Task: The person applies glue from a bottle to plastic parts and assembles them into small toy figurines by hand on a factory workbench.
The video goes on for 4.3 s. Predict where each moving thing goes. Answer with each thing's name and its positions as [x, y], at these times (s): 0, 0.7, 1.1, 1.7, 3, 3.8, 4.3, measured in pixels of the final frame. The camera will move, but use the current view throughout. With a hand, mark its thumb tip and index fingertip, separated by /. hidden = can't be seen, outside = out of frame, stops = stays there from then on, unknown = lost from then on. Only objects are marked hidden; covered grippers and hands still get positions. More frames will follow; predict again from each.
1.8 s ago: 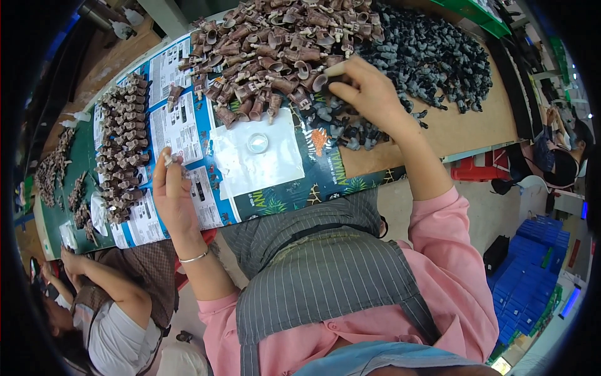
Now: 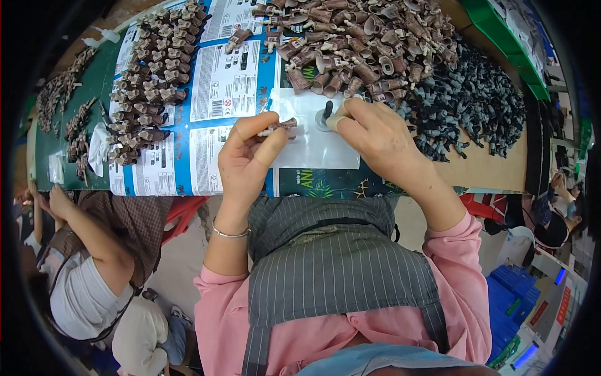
brown plastic figurine torso: [279, 127] [307, 120] [286, 121] [240, 136] [249, 145] [170, 105] hidden
grey and black figurine legs: [327, 115] [334, 116] [302, 120] [256, 149] hidden hidden hidden
left hand: [282, 138]/[275, 116] [295, 119]/[294, 103] [267, 117]/[266, 100] [255, 139]/[240, 112] [268, 145]/[257, 120] [218, 152]/[202, 135] [232, 37]/[228, 26]
right hand: [349, 132]/[339, 124] [348, 130]/[356, 120] [303, 145]/[310, 134] [273, 160]/[267, 147] [257, 146]/[252, 137] [184, 116]/[176, 95] [349, 175]/[351, 168]

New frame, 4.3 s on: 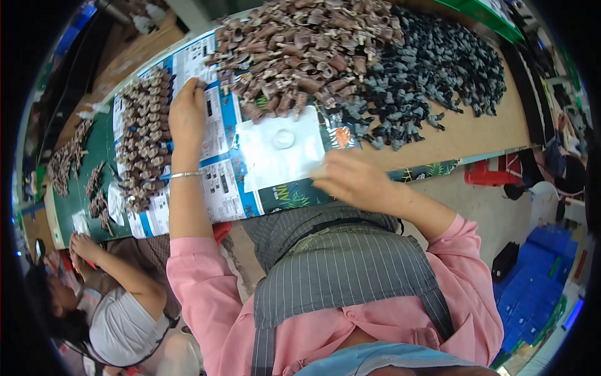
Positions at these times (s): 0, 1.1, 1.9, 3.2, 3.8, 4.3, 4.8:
brown plastic figurine torso: [201, 85] [217, 161] [216, 161] [221, 162] [267, 154] [274, 147] [223, 168]
grey and black figurine legs: hidden hidden [326, 130] [290, 133] [294, 132] [283, 136] [236, 168]
left hand: [198, 90]/[193, 81] [215, 171]/[207, 156] [216, 171]/[206, 156] [223, 171]/[214, 156] [262, 160]/[259, 145] [264, 148]/[265, 133] [221, 167]/[205, 149]
right hand: [321, 182]/[320, 175] [385, 130]/[377, 111] [345, 150]/[332, 143] [306, 142]/[303, 134] [306, 144]/[306, 133] [295, 149]/[296, 136] [254, 174]/[255, 169]

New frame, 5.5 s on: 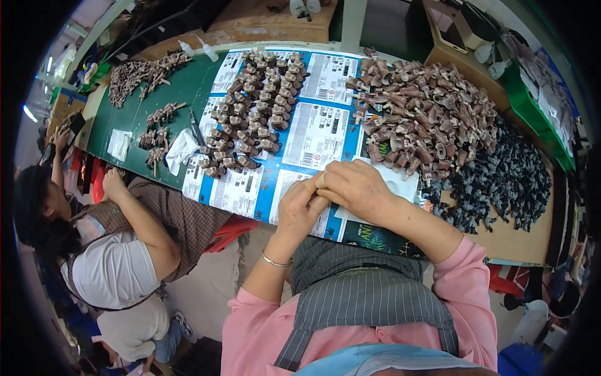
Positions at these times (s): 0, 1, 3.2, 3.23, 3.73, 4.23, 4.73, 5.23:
brown plastic figurine torso: hidden hidden [321, 170] [321, 170] [321, 177] [335, 194] [342, 184] [370, 185]
grey and black figurine legs: hidden hidden [418, 196] [417, 196] [417, 196] [393, 183] [393, 184] [400, 181]
left hand: [327, 197]/[325, 177] [334, 195]/[325, 176] [314, 182]/[311, 160] [313, 182]/[310, 160] [306, 184]/[309, 165] [315, 181]/[326, 168] [330, 185]/[333, 169] [361, 185]/[362, 169]
right hand: [326, 197]/[326, 188] [329, 191]/[322, 183] [421, 206]/[426, 191] [419, 206]/[424, 191] [422, 207]/[431, 199] [404, 194]/[407, 190] [405, 194]/[406, 188] [407, 195]/[414, 189]

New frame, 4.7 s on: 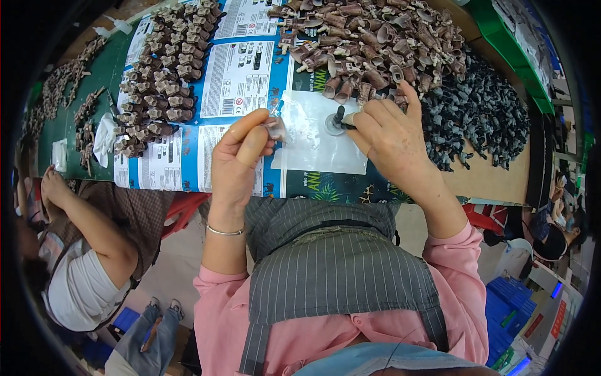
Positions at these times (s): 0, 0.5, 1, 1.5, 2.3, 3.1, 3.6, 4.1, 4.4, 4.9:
brown plastic figurine torso: [273, 128] [309, 123] [286, 127] [249, 137] hidden [231, 153] [177, 123] [178, 130] stops
grey and black figurine legs: [340, 118] [348, 114] [299, 124] hidden hidden [250, 144] hidden hidden hidden hidden
grey and black figurine legs: hidden hidden hidden hidden hidden hidden hidden hidden [405, 143] [388, 142]
left hand: [259, 131]/[262, 112] [298, 124]/[297, 106] [278, 131]/[275, 110] [262, 139]/[249, 112] [284, 143]/[276, 118] [251, 156]/[228, 129] [201, 176]/[192, 166] [279, 98]/[284, 81] [289, 62]/[299, 46] [264, 98]/[263, 77]
right hand: [357, 130]/[358, 122] [360, 131]/[368, 122] [306, 142]/[316, 133] [279, 153]/[272, 140] [271, 137]/[266, 131] [258, 140]/[255, 131] [182, 133]/[175, 122] [362, 158]/[363, 147] [414, 157]/[418, 144] [395, 148]/[398, 138]

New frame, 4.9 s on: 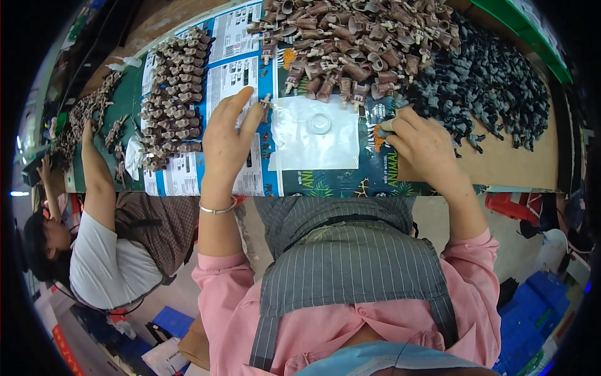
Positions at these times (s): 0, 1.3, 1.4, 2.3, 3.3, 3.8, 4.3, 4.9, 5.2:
brown plastic figurine torso: [264, 104] [257, 143] [258, 144] [306, 121] hidden hidden hidden [232, 152] [195, 180]
grey and black figurine legs: [383, 133] [322, 117] [321, 117] [318, 113] hidden hidden hidden hidden [200, 172]
left hand: [255, 109]/[251, 91] [251, 150]/[242, 131] [254, 150]/[246, 131] [294, 124]/[296, 107] [216, 143]/[206, 129] [222, 147]/[215, 138] [228, 163]/[226, 162] [244, 156]/[232, 141] [208, 176]/[183, 171]
right hand: [391, 138]/[392, 127] [337, 130]/[340, 123] [336, 130]/[339, 123] [327, 132]/[331, 120] [220, 151]/[222, 143] [214, 157]/[215, 148] [218, 168]/[221, 160] [252, 157]/[236, 151] [385, 115]/[380, 103]

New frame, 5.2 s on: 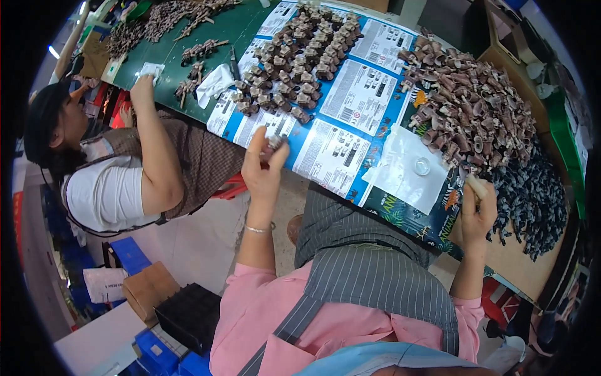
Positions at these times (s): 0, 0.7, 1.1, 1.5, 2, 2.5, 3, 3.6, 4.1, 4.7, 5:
brown plastic figurine torso: hidden hidden hidden [383, 102] [349, 133] [355, 143] [360, 143] [363, 145] [370, 146] [397, 156] [412, 158]
grey and black figurine legs: hidden hidden hidden hidden hidden hidden [444, 188] [444, 174] [420, 162] [430, 162] [435, 166]
left hand: [285, 148]/[266, 129] [262, 139]/[242, 127] [400, 116]/[408, 98] [392, 109]/[392, 89] [343, 133]/[345, 116] [347, 143]/[352, 124] [350, 144]/[355, 125] [356, 149]/[360, 126] [364, 153]/[367, 130] [390, 158]/[393, 139] [408, 159]/[410, 140]
right hand: [463, 186]/[467, 177] [460, 184]/[466, 179] [512, 211]/[518, 199] [459, 216]/[466, 201] [453, 198]/[459, 185] [457, 199]/[460, 189] [457, 203]/[454, 193] [447, 190]/[452, 181] [432, 179]/[427, 171] [433, 179]/[438, 170] [437, 183]/[449, 175]

